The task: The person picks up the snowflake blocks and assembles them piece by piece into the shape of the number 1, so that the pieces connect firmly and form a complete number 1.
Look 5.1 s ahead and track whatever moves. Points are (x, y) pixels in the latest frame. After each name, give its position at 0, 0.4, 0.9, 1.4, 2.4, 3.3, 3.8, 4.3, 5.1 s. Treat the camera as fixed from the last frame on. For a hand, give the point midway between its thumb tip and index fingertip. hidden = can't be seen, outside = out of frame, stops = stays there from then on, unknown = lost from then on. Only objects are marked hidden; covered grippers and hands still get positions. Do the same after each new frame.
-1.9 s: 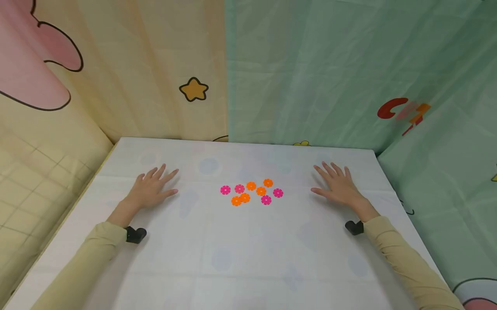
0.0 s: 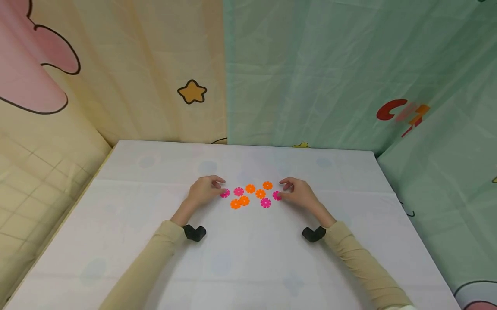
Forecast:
pink snowflake block: (224, 193) (225, 192) (225, 190) (224, 191) (223, 190) (235, 181) (245, 182) (249, 181) (253, 184)
pink snowflake block: (277, 195) (277, 195) (277, 195) (277, 195) (278, 193) (270, 182) (264, 178) (259, 178) (259, 179)
left hand: (223, 187) (226, 191) (225, 192) (225, 192) (224, 190) (234, 180) (242, 179) (247, 180) (250, 181)
right hand: (278, 191) (276, 193) (276, 195) (276, 195) (276, 192) (270, 181) (264, 177) stops

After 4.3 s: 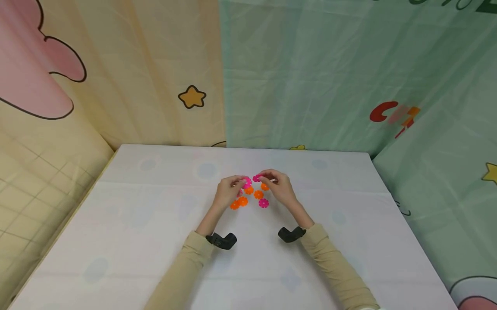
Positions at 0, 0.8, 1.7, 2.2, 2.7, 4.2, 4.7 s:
pink snowflake block: (247, 182) (251, 184) (251, 184) (250, 185) (240, 185) (236, 191) (238, 195)
pink snowflake block: (257, 178) (257, 179) (257, 181) (257, 181) (248, 181) (244, 187) (247, 191)
pink snowflake block: (263, 203) (263, 203) (263, 203) (263, 203) (263, 203) (264, 203) (262, 192)
left hand: (245, 181) (248, 181) (250, 182) (254, 185) (247, 186) (243, 191) (245, 195)
right hand: (257, 177) (258, 179) (258, 180) (258, 180) (261, 184) (263, 201) (261, 191)

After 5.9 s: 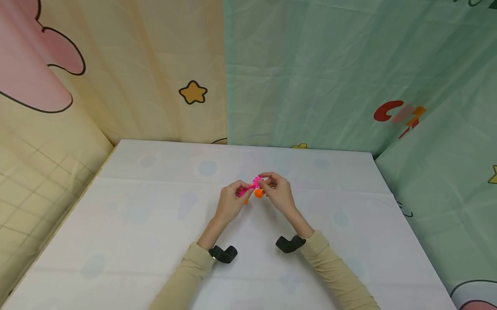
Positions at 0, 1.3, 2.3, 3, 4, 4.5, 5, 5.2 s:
pink snowflake block: (241, 191) (241, 193) (232, 194) (228, 193) (233, 193) (238, 195) stops
pink snowflake block: (249, 187) (248, 190) (237, 190) (234, 189) (239, 190) (244, 191) stops
pink snowflake block: (257, 182) (255, 186) (241, 187) (241, 186) (245, 187) (250, 186) stops
orange snowflake block: (266, 185) (266, 185) (266, 185) (266, 184) (265, 184) (262, 179) (257, 179) (257, 179)
left hand: (251, 190) (249, 192) (243, 190) (237, 189) (244, 190) (248, 190) stops

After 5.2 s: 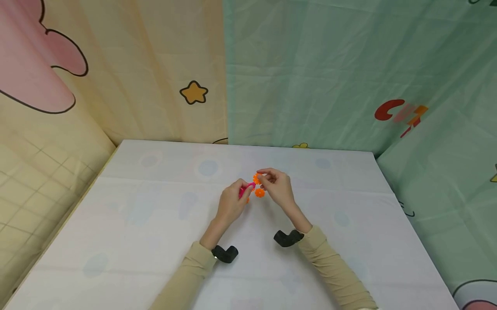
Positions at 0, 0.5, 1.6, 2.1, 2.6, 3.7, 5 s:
pink snowflake block: (241, 194) (241, 193) (240, 194) (243, 194) (240, 193) (227, 187) (227, 189)
pink snowflake block: (245, 189) (244, 188) (243, 190) (248, 191) (244, 190) (230, 185) (230, 186)
pink snowflake block: (252, 185) (250, 185) (249, 187) (252, 188) (247, 186) (233, 182) (233, 184)
orange snowflake block: (257, 178) (256, 180) (256, 184) (257, 184) (254, 183) (238, 179) (238, 180)
left hand: (249, 189) (249, 188) (248, 192) (253, 189) (249, 187) (235, 182) (236, 184)
right hand: (257, 175) (254, 177) (257, 181) (257, 180) (260, 179) (257, 193) (257, 194)

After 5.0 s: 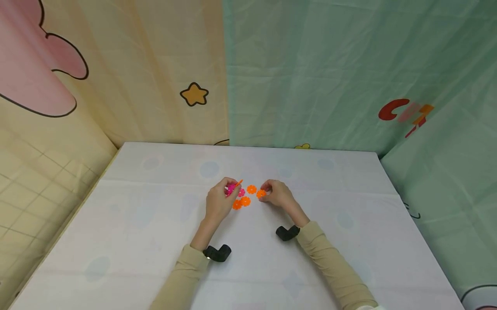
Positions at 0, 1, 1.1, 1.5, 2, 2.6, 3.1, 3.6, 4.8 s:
pink snowflake block: (235, 186) (236, 187) (237, 187) (241, 190) stops
orange snowflake block: (239, 183) (243, 182) (245, 182) (250, 183) stops
orange snowflake block: (261, 194) (264, 183) (264, 181) (260, 176) (257, 175) stops
left hand: (237, 186) (242, 187) (243, 187) (249, 188) (251, 187) (250, 186) stops
right hand: (259, 196) (260, 181) (259, 179) (258, 172) stops

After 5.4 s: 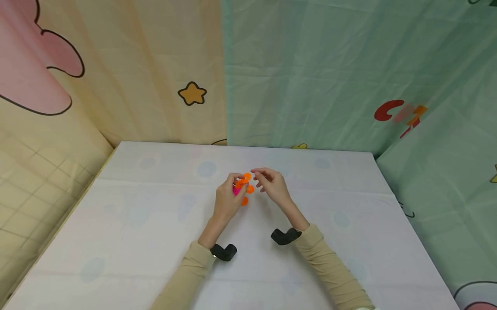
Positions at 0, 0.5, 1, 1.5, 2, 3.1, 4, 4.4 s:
pink snowflake block: (236, 190) (218, 190) hidden hidden hidden hidden hidden hidden
orange snowflake block: (241, 183) (222, 183) (217, 184) (221, 186) (223, 187) (230, 186) (237, 186) (241, 188)
orange snowflake block: (247, 177) (229, 178) (224, 178) (227, 180) (230, 181) (237, 180) (244, 182) (249, 184)
orange snowflake block: (245, 201) (245, 201) (245, 201) (242, 200) (246, 200) (254, 184) (258, 177) (258, 174)
left hand: (243, 182) (226, 181) (221, 180) (225, 183) (228, 184) (235, 183) (242, 185) (247, 187)
right hand: (251, 173) (252, 180) (243, 194) (241, 202) (244, 202) (252, 185) (255, 173) (256, 170)

